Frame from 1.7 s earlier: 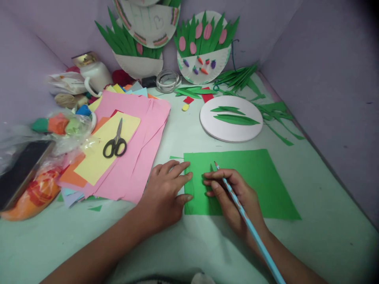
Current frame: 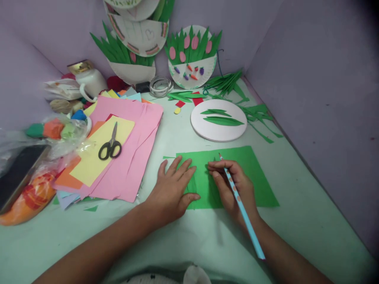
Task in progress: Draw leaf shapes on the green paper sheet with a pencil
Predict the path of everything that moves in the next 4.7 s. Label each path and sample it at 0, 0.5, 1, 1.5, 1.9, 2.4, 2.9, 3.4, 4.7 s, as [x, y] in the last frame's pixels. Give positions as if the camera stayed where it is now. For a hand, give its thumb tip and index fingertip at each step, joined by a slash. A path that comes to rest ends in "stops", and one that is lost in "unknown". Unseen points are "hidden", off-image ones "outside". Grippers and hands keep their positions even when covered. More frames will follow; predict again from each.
light blue pencil: [239, 200] [239, 200] [238, 200] [237, 201] [237, 200] [236, 200] [237, 201] [237, 201] [212, 213]
green paper leaf template: [191, 183] [191, 184] [190, 181] [192, 188] [193, 191] [193, 186] [192, 186] [192, 186] [185, 183]
left hand: [195, 193]/[195, 169] [192, 193]/[197, 173] [192, 184]/[194, 165] [190, 206]/[198, 184] [193, 205]/[197, 183] [190, 192]/[193, 178] [191, 192]/[192, 177] [189, 193]/[193, 184] [183, 186]/[188, 174]
right hand: [213, 170]/[213, 166] [213, 170]/[213, 167] [213, 170]/[213, 167] [213, 171]/[212, 166] [213, 172]/[213, 167] [213, 172]/[212, 166] [213, 172]/[213, 167] [213, 171]/[211, 167] [200, 201]/[190, 204]

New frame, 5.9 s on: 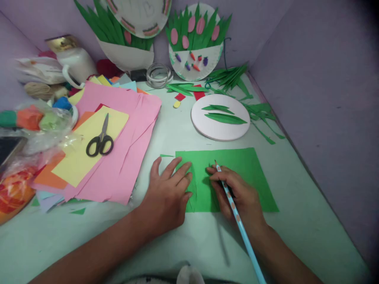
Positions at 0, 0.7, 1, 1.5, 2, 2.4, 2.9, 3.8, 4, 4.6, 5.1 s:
light blue pencil: [236, 215] [235, 215] [237, 217] [237, 218] [247, 225] [254, 216] [247, 215] [222, 228] [222, 227] [222, 229] [244, 221]
left hand: [187, 190]/[193, 179] [185, 194]/[194, 178] [187, 196]/[194, 177] [189, 199]/[196, 175] [189, 197]/[196, 175] [188, 197]/[195, 175] [188, 192]/[194, 173] stops
right hand: [216, 182]/[209, 182] [216, 183]/[209, 181] [214, 183]/[208, 181] [210, 187]/[206, 187] [212, 188]/[209, 189] [216, 180]/[213, 177] [214, 183]/[211, 179] [196, 209]/[201, 208] [196, 208]/[201, 207] [198, 206]/[200, 204] [208, 190]/[211, 188]

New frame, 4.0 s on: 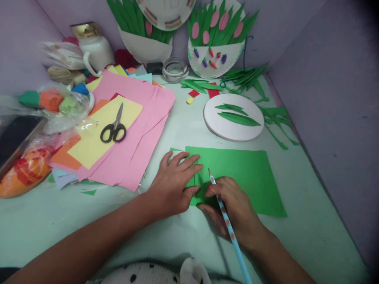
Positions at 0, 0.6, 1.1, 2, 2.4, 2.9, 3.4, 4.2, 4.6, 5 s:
light blue pencil: [228, 222] [228, 224] [252, 219] [228, 183] stops
left hand: [194, 187]/[202, 169] [196, 188]/[202, 168] [196, 187]/[202, 169] [197, 188]/[202, 168] [197, 189]/[202, 169] [197, 189]/[201, 169] [197, 189]/[200, 170] [199, 190]/[204, 175] stops
right hand: [202, 202]/[208, 201] [204, 200]/[208, 198] [216, 186]/[220, 184] [209, 165]/[206, 156] stops

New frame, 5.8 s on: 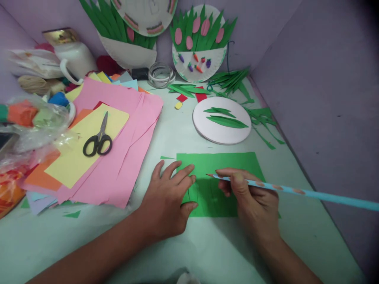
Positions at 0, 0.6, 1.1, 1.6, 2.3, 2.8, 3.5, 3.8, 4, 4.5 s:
light blue pencil: [284, 189] [254, 163] [250, 165] [250, 166] [247, 164] [246, 161] [246, 167] [247, 170] [247, 170] [249, 175]
right hand: [231, 173]/[218, 176] [208, 158]/[202, 166] [205, 160]/[199, 169] [204, 159]/[199, 170] [205, 160]/[202, 173] [205, 161]/[205, 177] [206, 168]/[206, 185] [206, 170]/[205, 184] [207, 170]/[205, 186] [207, 175]/[206, 190]

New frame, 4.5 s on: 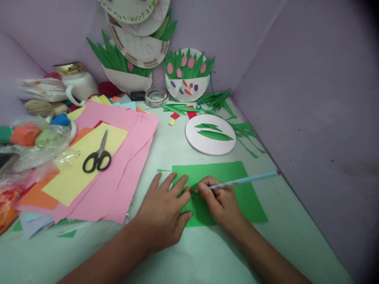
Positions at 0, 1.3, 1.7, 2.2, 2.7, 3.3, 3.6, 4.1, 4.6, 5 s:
light blue pencil: [236, 182] [248, 207] [248, 212] [252, 226] [251, 223] [243, 223] [236, 227] [242, 227] [247, 224] [250, 227]
left hand: [190, 211]/[191, 192] [189, 212]/[191, 193] [189, 212]/[190, 193] [190, 215]/[190, 192] [191, 217]/[190, 193] [190, 220]/[191, 195] [190, 220]/[191, 195] [190, 220]/[191, 194] [185, 204]/[188, 196] [189, 202]/[188, 196]
right hand: [200, 184]/[200, 199] [203, 201]/[202, 215] [203, 206]/[203, 219] [203, 217]/[203, 231] [207, 222]/[207, 240] [198, 209]/[192, 216] [195, 211]/[189, 216] [196, 212]/[193, 221] [197, 212]/[195, 224] [198, 215]/[195, 225]

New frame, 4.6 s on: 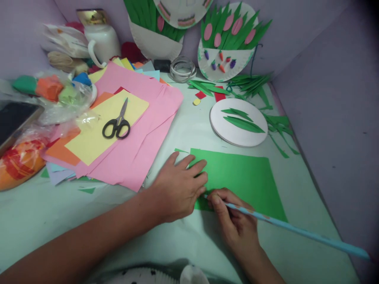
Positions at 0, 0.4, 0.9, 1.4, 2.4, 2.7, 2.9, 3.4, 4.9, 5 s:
light blue pencil: [276, 222] [280, 226] [283, 228] [292, 211] [269, 189] [264, 183] [262, 180] [260, 179] [262, 160] [262, 160]
left hand: [201, 188]/[204, 180] [205, 186]/[203, 181] [206, 197]/[205, 180] [205, 201]/[207, 178] [205, 201]/[208, 177] [206, 201]/[208, 176] [206, 201]/[208, 178] [204, 197]/[206, 176] [204, 204]/[207, 197] [204, 203]/[206, 196]
right hand: [215, 198]/[210, 209] [215, 201]/[210, 210] [217, 207]/[212, 220] [231, 193]/[223, 201] [213, 182]/[208, 190] [212, 178]/[208, 189] [213, 175]/[208, 187] [212, 174]/[208, 186] [218, 155]/[212, 169] [217, 154]/[213, 168]

